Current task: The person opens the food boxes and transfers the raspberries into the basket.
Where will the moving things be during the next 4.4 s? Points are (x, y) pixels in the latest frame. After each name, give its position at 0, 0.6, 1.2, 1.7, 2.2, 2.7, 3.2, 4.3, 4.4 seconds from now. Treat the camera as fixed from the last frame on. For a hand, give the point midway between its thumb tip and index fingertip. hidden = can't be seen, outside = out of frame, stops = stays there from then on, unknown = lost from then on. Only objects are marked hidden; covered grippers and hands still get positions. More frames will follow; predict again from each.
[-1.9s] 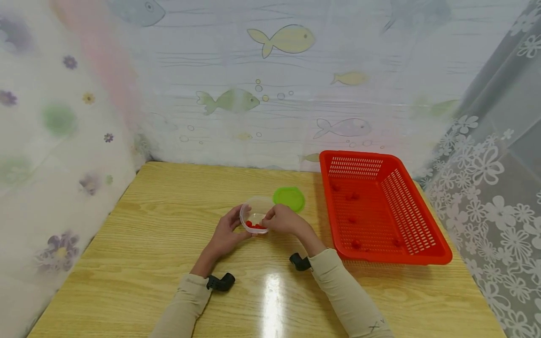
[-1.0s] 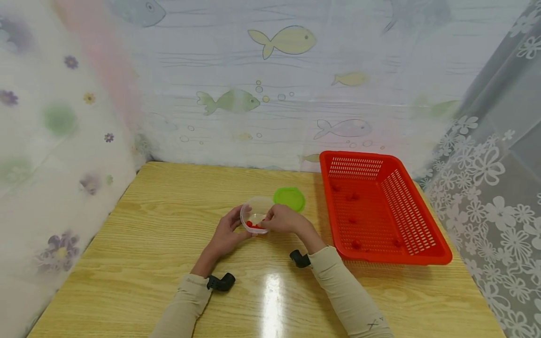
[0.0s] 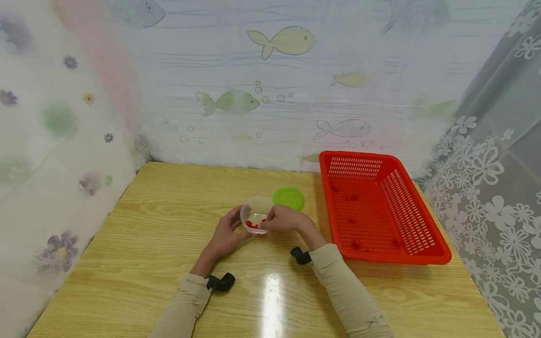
red raspberry: hidden (260, 217) (262, 212) (264, 206) (265, 203) (267, 199) (274, 196) (349, 193) (356, 197)
right hand: (264, 230) (259, 221) (259, 213) (261, 207) (264, 203) (265, 202) (271, 198) (347, 192) (354, 194)

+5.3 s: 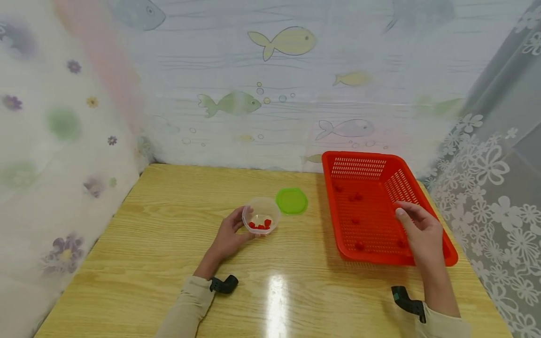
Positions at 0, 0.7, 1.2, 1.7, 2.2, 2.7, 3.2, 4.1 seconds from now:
red raspberry: (394, 207) (397, 209) (375, 232) stops
right hand: (393, 206) (398, 207) (398, 205) (396, 208) (333, 226) (278, 224) (263, 220) (262, 226)

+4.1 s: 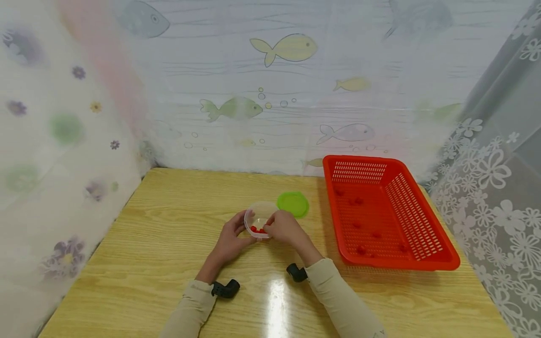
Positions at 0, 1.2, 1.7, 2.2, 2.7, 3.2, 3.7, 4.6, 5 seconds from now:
red raspberry: hidden (261, 226) (260, 222) (262, 218) (267, 214) (269, 211) (271, 211) (319, 202) (361, 196)
right hand: (263, 229) (259, 227) (259, 222) (262, 219) (265, 215) (268, 212) (270, 213) (318, 204) (361, 196)

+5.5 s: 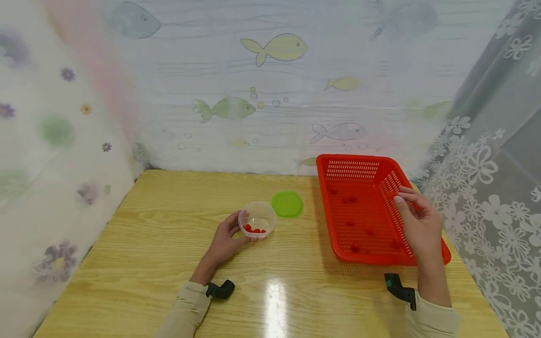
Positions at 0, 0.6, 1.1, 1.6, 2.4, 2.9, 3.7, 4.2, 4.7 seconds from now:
red raspberry: (395, 200) (403, 203) (401, 203) (354, 228) stops
right hand: (392, 195) (402, 198) (400, 198) (396, 198) (316, 210) (261, 216) (254, 225) (254, 230) (252, 229)

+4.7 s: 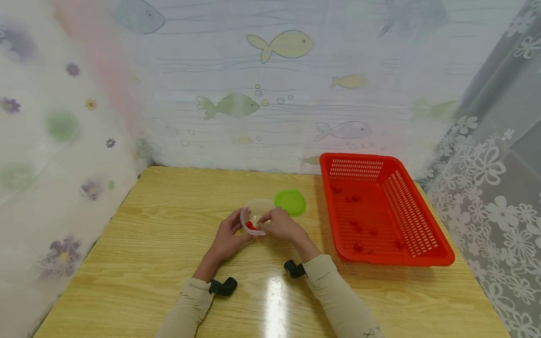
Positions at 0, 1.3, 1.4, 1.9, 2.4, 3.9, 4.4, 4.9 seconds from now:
red raspberry: hidden hidden hidden (256, 224) (255, 218) (270, 205) (272, 206) (285, 203)
right hand: (255, 227) (260, 231) (259, 231) (257, 226) (256, 219) (270, 208) (273, 208) (287, 206)

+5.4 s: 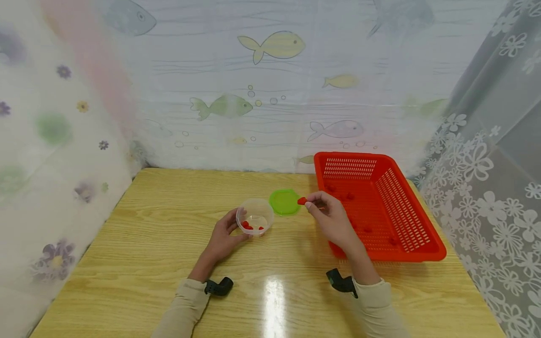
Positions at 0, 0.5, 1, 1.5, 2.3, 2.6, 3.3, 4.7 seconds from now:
red raspberry: (302, 201) (350, 201) (383, 210) (388, 206) (374, 248) stops
right hand: (303, 204) (350, 198) (381, 201) (388, 203) (366, 203) (328, 206) (267, 224) (255, 232)

